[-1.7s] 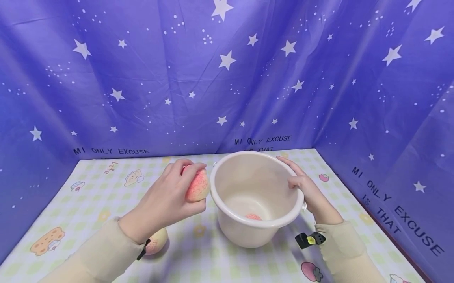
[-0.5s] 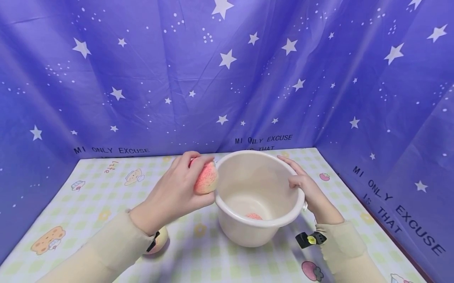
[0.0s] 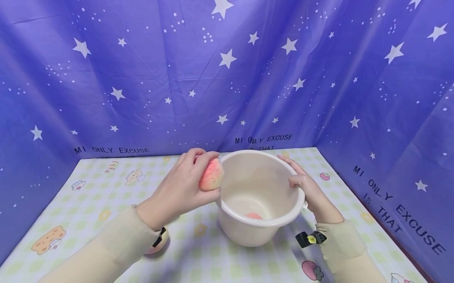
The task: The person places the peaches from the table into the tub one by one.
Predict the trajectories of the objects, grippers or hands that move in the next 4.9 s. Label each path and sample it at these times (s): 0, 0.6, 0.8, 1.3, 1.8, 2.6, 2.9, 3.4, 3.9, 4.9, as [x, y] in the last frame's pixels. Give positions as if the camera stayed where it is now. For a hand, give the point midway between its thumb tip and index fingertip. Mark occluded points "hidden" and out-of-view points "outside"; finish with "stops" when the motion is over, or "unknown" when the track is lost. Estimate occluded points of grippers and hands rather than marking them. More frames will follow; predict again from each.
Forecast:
pink and yellow peach: [209, 173] [222, 169] [224, 168] [230, 166] [232, 167] [242, 171] [246, 172] [250, 173] [253, 175] [255, 183]
left hand: [223, 172] [235, 169] [238, 168] [242, 166] [245, 167] [254, 171] [258, 172] [262, 173] [265, 175] [267, 177]

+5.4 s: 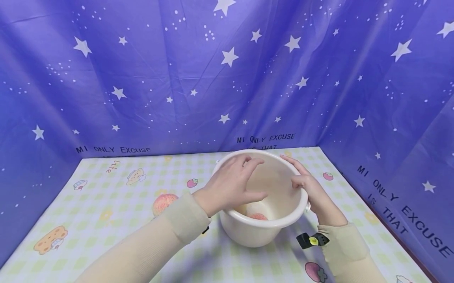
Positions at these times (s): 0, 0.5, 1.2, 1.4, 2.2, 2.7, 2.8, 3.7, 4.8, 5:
left hand: [270, 179] [267, 177] [244, 171] [239, 170] [223, 171] [209, 171] [207, 172] [196, 191] [184, 208] [183, 211]

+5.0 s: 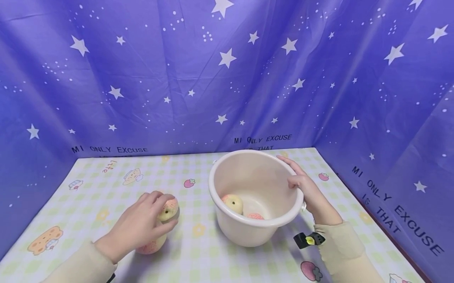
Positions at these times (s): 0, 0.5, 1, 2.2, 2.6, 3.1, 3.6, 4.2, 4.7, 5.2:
pink and yellow peach: [150, 237] [150, 237] [150, 237] [152, 235] [150, 236] [151, 235] [154, 233] [158, 217] [157, 201] [159, 196]
left hand: [180, 211] [177, 218] [177, 221] [169, 234] [169, 239] [168, 238] [170, 234] [173, 218] [173, 201] [174, 195]

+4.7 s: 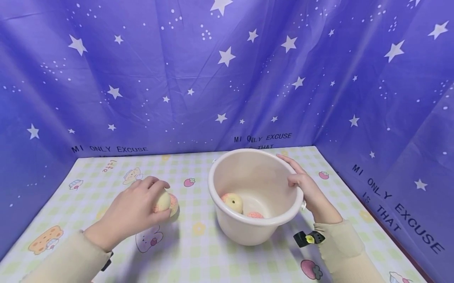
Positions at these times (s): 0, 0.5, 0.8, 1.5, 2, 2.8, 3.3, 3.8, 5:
pink and yellow peach: [156, 201] [158, 196] [161, 194] [168, 187] [177, 182] [191, 175] [199, 173] [204, 171] [221, 172]
left hand: [173, 200] [174, 194] [176, 193] [183, 186] [192, 181] [206, 173] [215, 172] [219, 169] [236, 172]

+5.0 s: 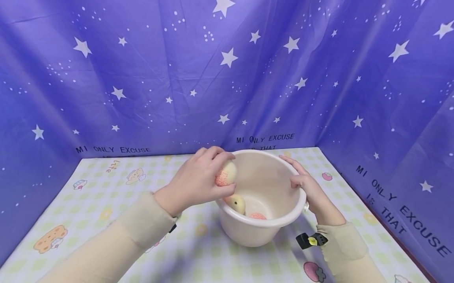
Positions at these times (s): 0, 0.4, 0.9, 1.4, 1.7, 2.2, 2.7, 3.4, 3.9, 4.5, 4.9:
pink and yellow peach: [223, 172] [229, 175] [236, 179] [239, 181] [242, 181] [248, 182] [251, 182] [252, 181] [254, 180] stops
left hand: [238, 173] [244, 174] [249, 178] [253, 181] [256, 182] [261, 181] [265, 181] [266, 181] [269, 180] stops

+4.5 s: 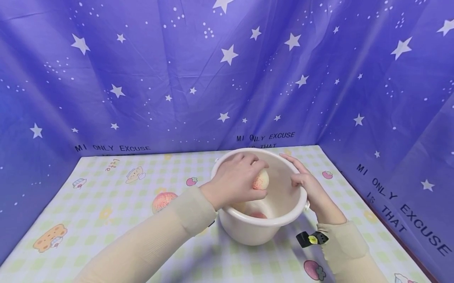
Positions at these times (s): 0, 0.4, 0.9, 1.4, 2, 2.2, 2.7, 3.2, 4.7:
pink and yellow peach: [257, 179] [258, 179] [259, 180] [258, 194] [265, 206] stops
left hand: [272, 180] [272, 180] [273, 181] [276, 181] [274, 180] [272, 179] [266, 178] [256, 173] [222, 159]

